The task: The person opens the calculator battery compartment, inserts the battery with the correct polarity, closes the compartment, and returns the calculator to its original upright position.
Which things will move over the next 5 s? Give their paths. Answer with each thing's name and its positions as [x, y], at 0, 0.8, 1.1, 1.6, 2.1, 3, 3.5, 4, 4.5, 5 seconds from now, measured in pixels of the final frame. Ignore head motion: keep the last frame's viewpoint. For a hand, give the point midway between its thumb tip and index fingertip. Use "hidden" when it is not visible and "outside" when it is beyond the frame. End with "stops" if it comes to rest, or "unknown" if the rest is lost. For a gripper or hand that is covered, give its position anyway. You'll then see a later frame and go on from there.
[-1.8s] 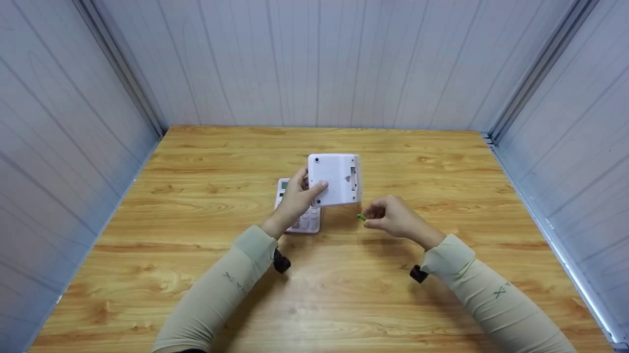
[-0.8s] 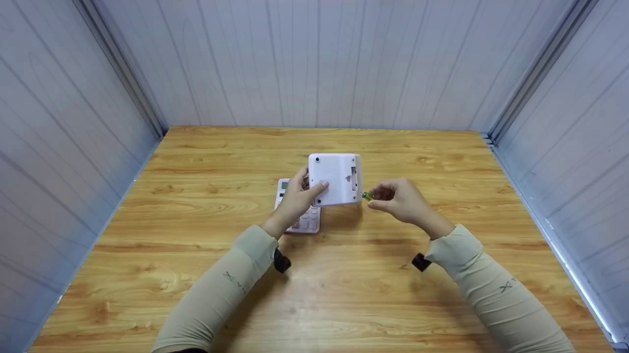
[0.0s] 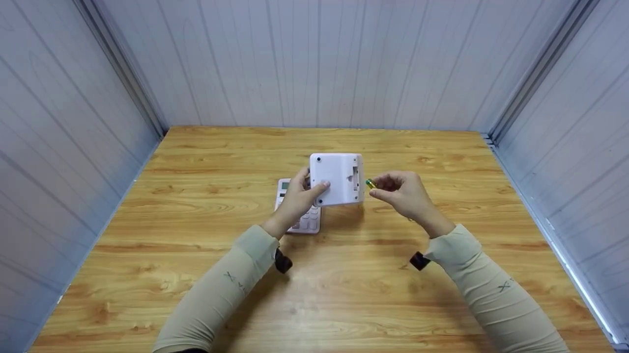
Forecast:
pale pink calculator: [336, 179] [338, 180] [338, 180] [340, 179] [342, 180] [346, 182] stops
left hand: [322, 172] [324, 173] [323, 172] [326, 171] [328, 172] [331, 174] stops
right hand: [367, 187] [371, 179] [372, 176] [373, 173] [370, 172] [368, 174] [365, 176] [369, 174] stops

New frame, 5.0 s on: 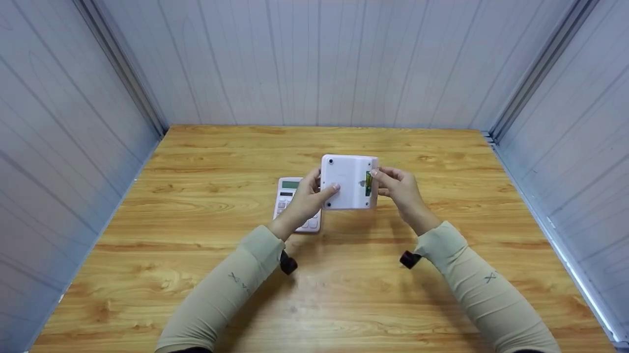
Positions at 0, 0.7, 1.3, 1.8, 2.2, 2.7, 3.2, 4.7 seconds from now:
right hand: [371, 169] [369, 172] [369, 172] [369, 172] [372, 173] [381, 175] [392, 180] [405, 200]

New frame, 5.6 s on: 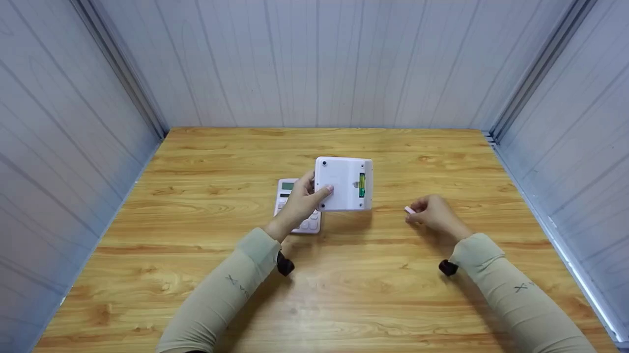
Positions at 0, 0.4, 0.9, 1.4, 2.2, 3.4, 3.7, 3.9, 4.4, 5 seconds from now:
small pale pink battery cover: [413, 213] [412, 212] [410, 208] [407, 201] [399, 193] [383, 187] [379, 186] [376, 185] [372, 186] [368, 185]
right hand: [404, 212] [403, 214] [403, 209] [401, 201] [393, 192] [377, 186] [374, 185] [372, 185] [367, 183] [363, 183]

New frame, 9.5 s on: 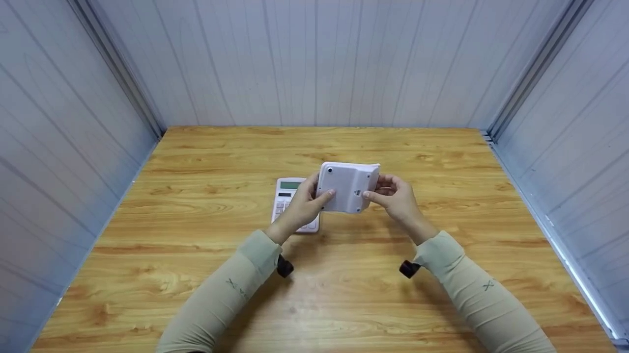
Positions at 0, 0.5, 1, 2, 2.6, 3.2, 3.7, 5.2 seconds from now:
pale pink calculator: [347, 187] [348, 188] [347, 185] [351, 187] [354, 190] [354, 193] [357, 193] [361, 194]
left hand: [331, 179] [333, 182] [336, 183] [344, 189] [350, 198] [351, 205] [350, 204] [334, 185]
right hand: [366, 185] [365, 185] [368, 184] [364, 181] [368, 182] [369, 188] [373, 186] [379, 184]

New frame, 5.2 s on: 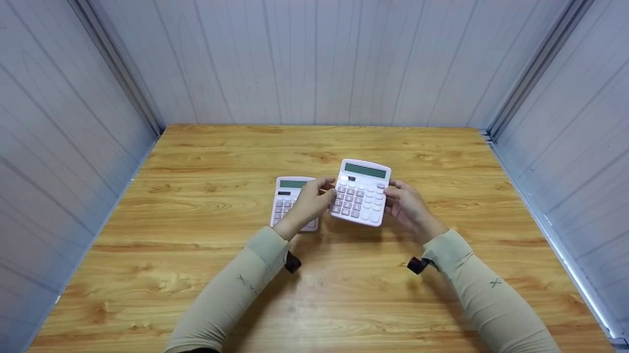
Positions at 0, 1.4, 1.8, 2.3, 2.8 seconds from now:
pale pink calculator: [360, 193] [360, 206] stops
left hand: [333, 183] [333, 204] [330, 208] stops
right hand: [378, 183] [373, 196] stops

